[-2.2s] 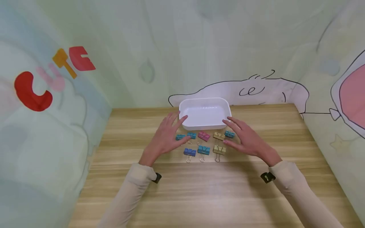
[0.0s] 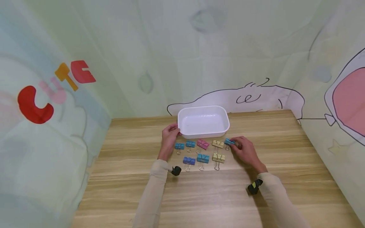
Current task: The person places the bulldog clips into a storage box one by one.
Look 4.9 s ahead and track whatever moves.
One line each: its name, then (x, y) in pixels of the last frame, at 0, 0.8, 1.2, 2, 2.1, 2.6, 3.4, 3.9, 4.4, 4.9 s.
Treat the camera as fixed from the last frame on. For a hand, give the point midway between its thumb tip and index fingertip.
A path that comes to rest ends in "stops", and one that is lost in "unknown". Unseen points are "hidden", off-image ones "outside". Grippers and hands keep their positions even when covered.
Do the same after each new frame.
small teal binder clip: (229, 142) (230, 128) (218, 118) (207, 117) (206, 124) (213, 130) stops
right hand: (223, 142) (224, 128) (213, 119) (201, 117) (201, 116) (206, 117) (212, 137) (213, 146) stops

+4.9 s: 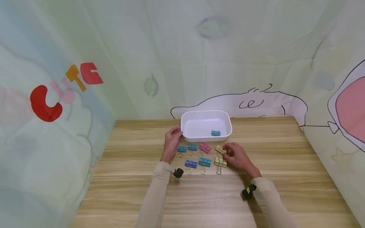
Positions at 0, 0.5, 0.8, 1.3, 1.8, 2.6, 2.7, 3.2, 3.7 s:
small yellow binder clip: (220, 149) (222, 148) (224, 146) (224, 138) (215, 126) (204, 120) (202, 130) (201, 133) (201, 133)
right hand: (216, 151) (217, 150) (219, 148) (219, 140) (210, 128) (199, 121) (198, 121) (202, 122) (204, 128)

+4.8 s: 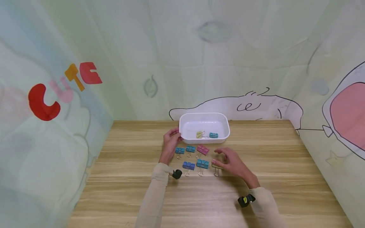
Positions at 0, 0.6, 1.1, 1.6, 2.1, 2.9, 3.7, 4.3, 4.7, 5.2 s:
large yellow binder clip: (217, 165) (217, 164) (218, 165) (221, 163) (221, 152) (208, 131) (194, 134) stops
right hand: (206, 155) (209, 164) (212, 165) (215, 163) (215, 152) (202, 132) (188, 120) (191, 122) (195, 129) (198, 140)

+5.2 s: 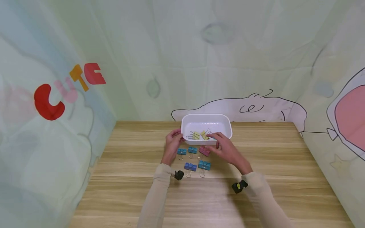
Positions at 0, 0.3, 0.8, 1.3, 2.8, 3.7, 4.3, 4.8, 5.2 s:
pink binder clip: (204, 151) (204, 151) (204, 151) (205, 151) (214, 149) (217, 120) (216, 129) stops
right hand: (200, 141) (200, 148) (198, 152) (198, 152) (208, 149) (211, 123) (211, 118) (208, 124) (205, 134)

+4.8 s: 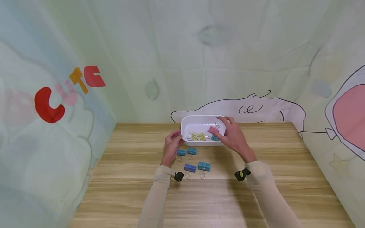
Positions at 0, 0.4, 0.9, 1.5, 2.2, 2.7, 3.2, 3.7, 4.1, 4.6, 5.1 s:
large teal binder clip: (204, 167) (204, 167) (204, 167) (204, 167) (205, 167) (208, 167) (213, 159) (212, 139) (212, 125) (213, 134) (215, 134)
right hand: (207, 125) (204, 135) (199, 152) (197, 166) (199, 167) (202, 167) (207, 159) (206, 140) (205, 127) (204, 122) (196, 133)

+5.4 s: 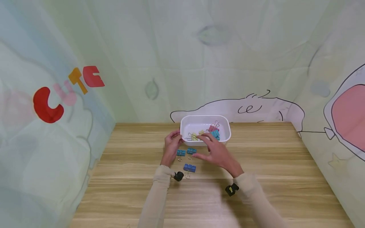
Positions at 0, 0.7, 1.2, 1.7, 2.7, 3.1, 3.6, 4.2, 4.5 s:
blue binder clip: (190, 168) (190, 168) (190, 169) (192, 170) (203, 142) (203, 126) (202, 132) (204, 136) (204, 136)
right hand: (188, 146) (181, 168) (184, 169) (186, 170) (197, 143) (197, 128) (196, 122) (189, 136) (185, 143)

